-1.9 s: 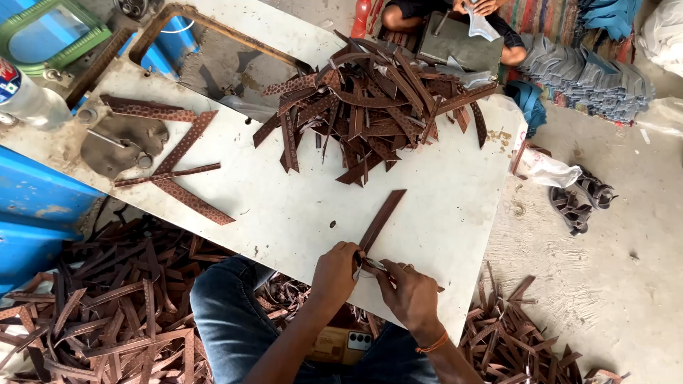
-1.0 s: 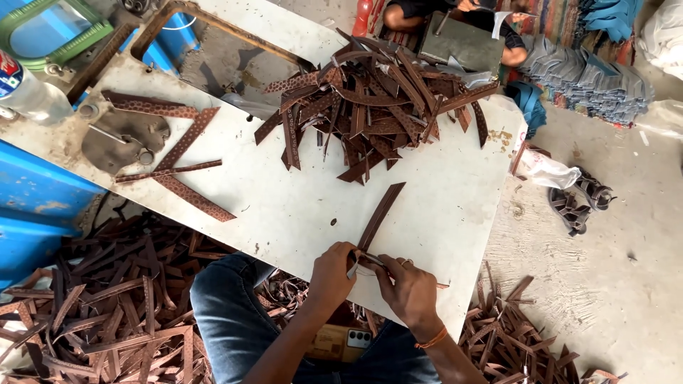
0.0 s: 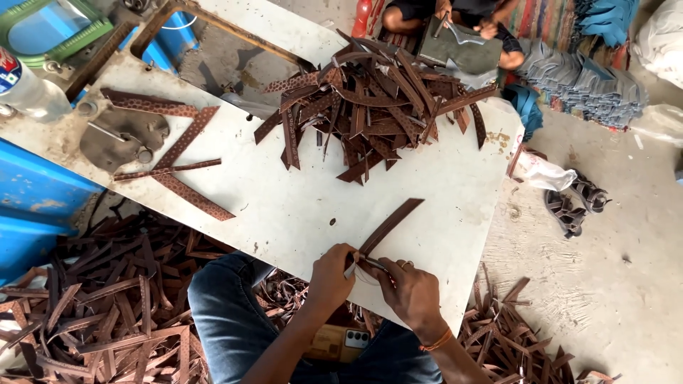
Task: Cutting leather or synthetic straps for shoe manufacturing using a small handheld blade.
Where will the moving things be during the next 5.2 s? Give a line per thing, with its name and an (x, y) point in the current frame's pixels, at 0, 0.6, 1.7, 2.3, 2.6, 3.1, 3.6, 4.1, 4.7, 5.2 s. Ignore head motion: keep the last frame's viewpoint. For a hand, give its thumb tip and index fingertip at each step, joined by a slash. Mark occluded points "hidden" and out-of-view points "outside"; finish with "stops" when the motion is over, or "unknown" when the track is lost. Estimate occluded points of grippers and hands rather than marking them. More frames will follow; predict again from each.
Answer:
left hand: (353, 273)/(353, 255) (359, 283)/(356, 256) (348, 251)/(351, 257) (347, 247)/(352, 256) (350, 250)/(354, 257) (351, 256)/(353, 257) (356, 265)/(357, 252) (345, 268)/(343, 251) (338, 262)/(341, 252) (340, 253)/(343, 252)
right hand: (380, 269)/(383, 261) (376, 269)/(381, 262) (377, 266)/(381, 259) (376, 269)/(380, 263) (372, 268)/(380, 262) (372, 266)/(378, 259) (368, 269)/(370, 260) (365, 272)/(375, 269) (362, 268)/(376, 267) (362, 263)/(377, 265)

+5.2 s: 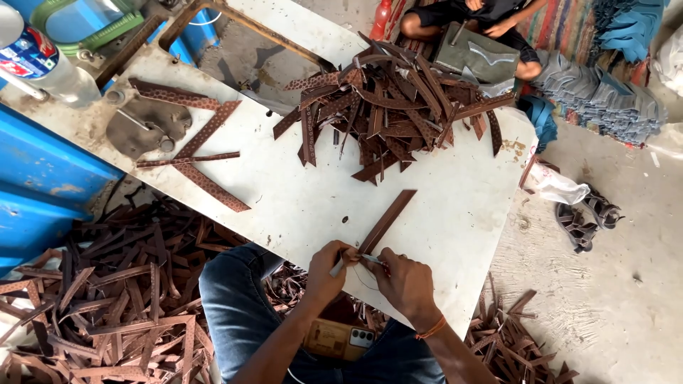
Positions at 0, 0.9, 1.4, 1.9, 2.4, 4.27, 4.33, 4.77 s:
brown V-shaped sandal strap: (466, 111) (466, 111) (466, 111) (466, 111) (466, 111) (466, 111) (466, 111) (463, 165)
right hand: (371, 263)/(386, 265) (368, 270)/(378, 265) (366, 265)/(378, 261) (363, 270)/(376, 264) (368, 266)/(377, 264) (532, 288)/(534, 290) (520, 289)/(523, 291) (444, 261)/(447, 264)

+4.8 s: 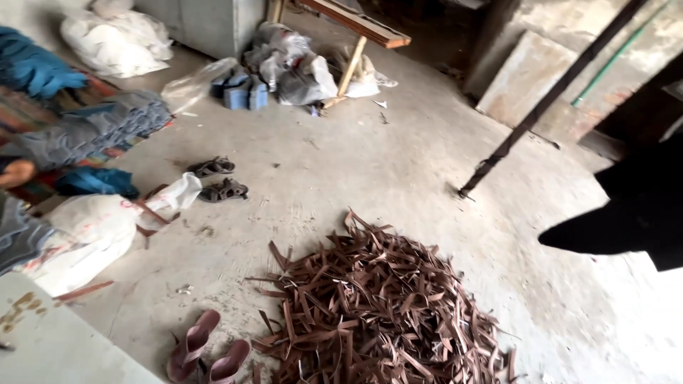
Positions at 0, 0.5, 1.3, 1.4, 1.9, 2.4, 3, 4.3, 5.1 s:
right hand: (222, 357)/(228, 351) outside outside outside outside outside outside outside outside

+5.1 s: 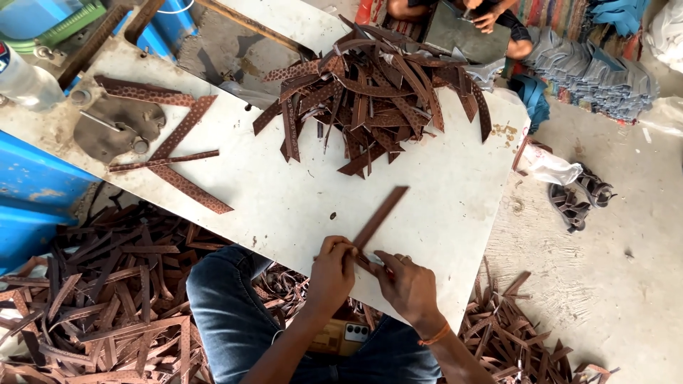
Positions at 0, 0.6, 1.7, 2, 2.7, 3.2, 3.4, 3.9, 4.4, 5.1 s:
small red-handled snips: (382, 267) (373, 260) (366, 258) (372, 259) (367, 259) (364, 259) (362, 258) (360, 255) (358, 254) (389, 261)
brown V-shaped sandal strap: (359, 244) (356, 242) (355, 240) (355, 242) (352, 244) (353, 245) (352, 245) (351, 246) (352, 243) (376, 243)
left hand: (352, 254)/(351, 253) (350, 254)/(346, 248) (339, 240)/(340, 246) (340, 241)/(342, 245) (334, 246)/(332, 249) (332, 242)/(331, 246) (333, 245)/(331, 246) (328, 243)/(332, 247) (326, 245)/(331, 247) (263, 261)/(265, 255)
right hand: (374, 265)/(377, 253) (368, 262)/(372, 257) (367, 261)/(372, 257) (369, 260)/(373, 250) (363, 262)/(369, 253) (362, 265)/(366, 256) (362, 263)/(367, 255) (361, 260)/(365, 253) (359, 260)/(361, 249) (376, 264)/(388, 250)

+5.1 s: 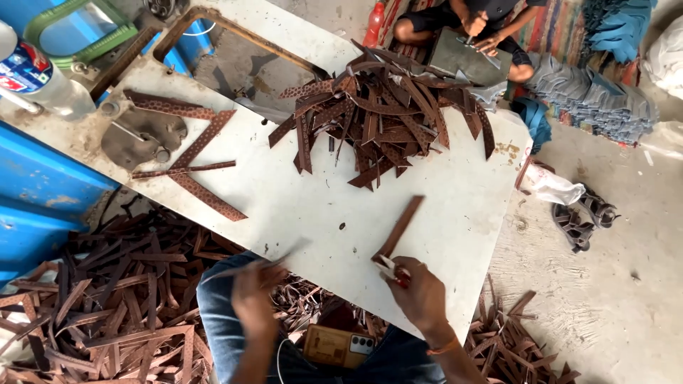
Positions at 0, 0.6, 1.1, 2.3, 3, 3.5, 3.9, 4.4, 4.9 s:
small red-handled snips: (393, 272) (395, 268) (385, 287) hidden hidden (375, 282) (387, 280) (477, 244) (476, 258)
brown V-shaped sandal strap: hidden hidden hidden (465, 124) (492, 88) (503, 179) (505, 206) (486, 223) (490, 262)
pile of brown straps: (377, 112) (377, 112) (395, 123) (388, 139) (437, 126) (407, 183) (397, 170) (401, 150) (383, 140)
left hand: (271, 270)/(272, 264) (328, 287)/(333, 289) (351, 111)/(337, 86) (451, 118)/(450, 76) (447, 91)/(474, 75) (371, 226)/(395, 212) (368, 212)/(391, 201) (369, 192)/(392, 170) (364, 260)/(365, 246)
right hand: (380, 275)/(392, 262) (382, 264)/(386, 257) (379, 279)/(381, 281) unknown

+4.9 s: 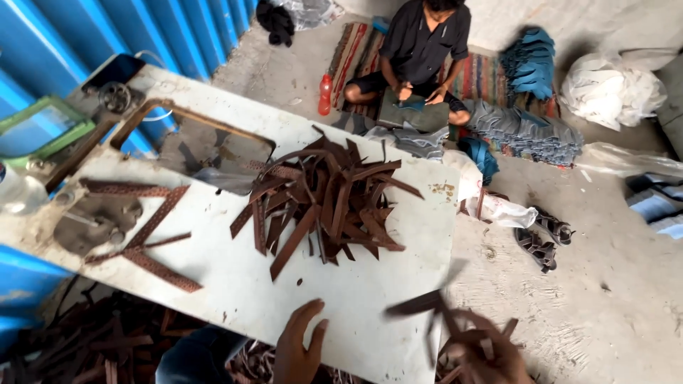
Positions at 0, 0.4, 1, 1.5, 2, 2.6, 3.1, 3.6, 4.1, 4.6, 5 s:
small red-handled snips: (431, 299) (423, 317) (370, 339) (368, 324) (357, 317) (353, 339) (366, 337) (356, 339) (349, 329) stops
brown V-shaped sandal strap: (440, 302) (319, 311) (329, 323) (332, 323) (327, 324) (335, 321) stops
thin dark brown strip: hidden (354, 295) (352, 273) stops
left hand: (320, 317)/(321, 302) (327, 327)/(331, 319) (331, 334)/(320, 319) (336, 339)/(335, 331) (327, 341)/(327, 327) (337, 346)/(335, 325) (335, 324)/(331, 326) (335, 322)/(331, 325) (337, 340)/(336, 325) (331, 326)/(330, 324) (335, 334)/(332, 326)
right hand: (457, 343)/(460, 315) (401, 322)/(402, 303) (356, 341)/(366, 334) (363, 328)/(371, 318) (345, 315)/(361, 312) (337, 337)/(340, 334) (351, 336)/(363, 323) (350, 338)/(353, 326) (349, 334)/(350, 319) stops

